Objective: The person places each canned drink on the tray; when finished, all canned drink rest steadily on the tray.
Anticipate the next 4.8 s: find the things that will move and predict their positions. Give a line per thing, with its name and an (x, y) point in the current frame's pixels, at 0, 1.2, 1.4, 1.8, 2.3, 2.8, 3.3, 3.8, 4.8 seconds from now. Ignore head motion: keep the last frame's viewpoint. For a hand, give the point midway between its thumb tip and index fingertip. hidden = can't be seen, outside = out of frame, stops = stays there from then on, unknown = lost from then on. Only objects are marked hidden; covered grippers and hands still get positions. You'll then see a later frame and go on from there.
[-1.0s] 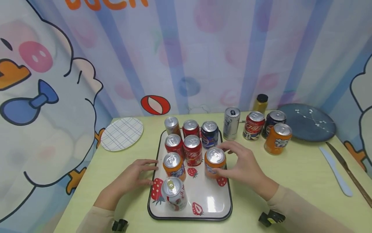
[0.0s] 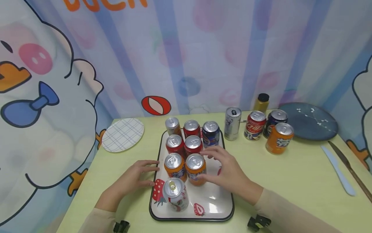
orange Fanta can: (280, 138) (279, 139) (279, 138) (276, 142) (250, 159) (217, 182) (202, 193) (198, 195) (199, 195)
right hand: (198, 161) (278, 131) (276, 132) (272, 136) (248, 153) (216, 175) (202, 186) (198, 187) (263, 128)

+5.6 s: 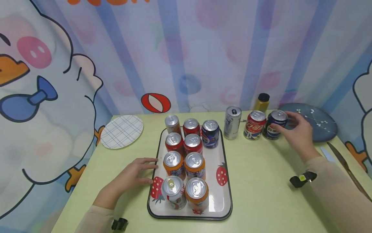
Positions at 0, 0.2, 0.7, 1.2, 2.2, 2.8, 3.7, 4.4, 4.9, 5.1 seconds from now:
dark blue Pepsi can: (275, 124) (275, 129) (255, 141) (219, 148) (213, 147) stops
red cola can: (255, 125) (255, 125) (255, 125) (255, 125) (255, 125) (254, 125) (252, 140) (225, 167) (216, 170) (216, 169)
right hand: (271, 118) (270, 122) (251, 134) (218, 141) (237, 131) (252, 117) (248, 130) (222, 156) (213, 160) (214, 159)

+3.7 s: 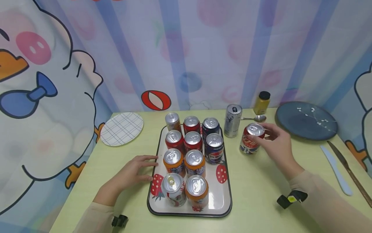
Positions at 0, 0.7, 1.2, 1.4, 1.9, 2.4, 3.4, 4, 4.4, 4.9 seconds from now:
red cola can: (252, 138) (225, 165) (217, 167) stops
tall silver can: (232, 120) (232, 120) (232, 120) (232, 120) (232, 120) (232, 121) (241, 137) (236, 169) (223, 183) (219, 186)
right hand: (248, 128) (222, 154) (213, 158) (214, 157) (231, 130) (233, 112) (240, 128) (237, 159) (224, 173) (219, 177)

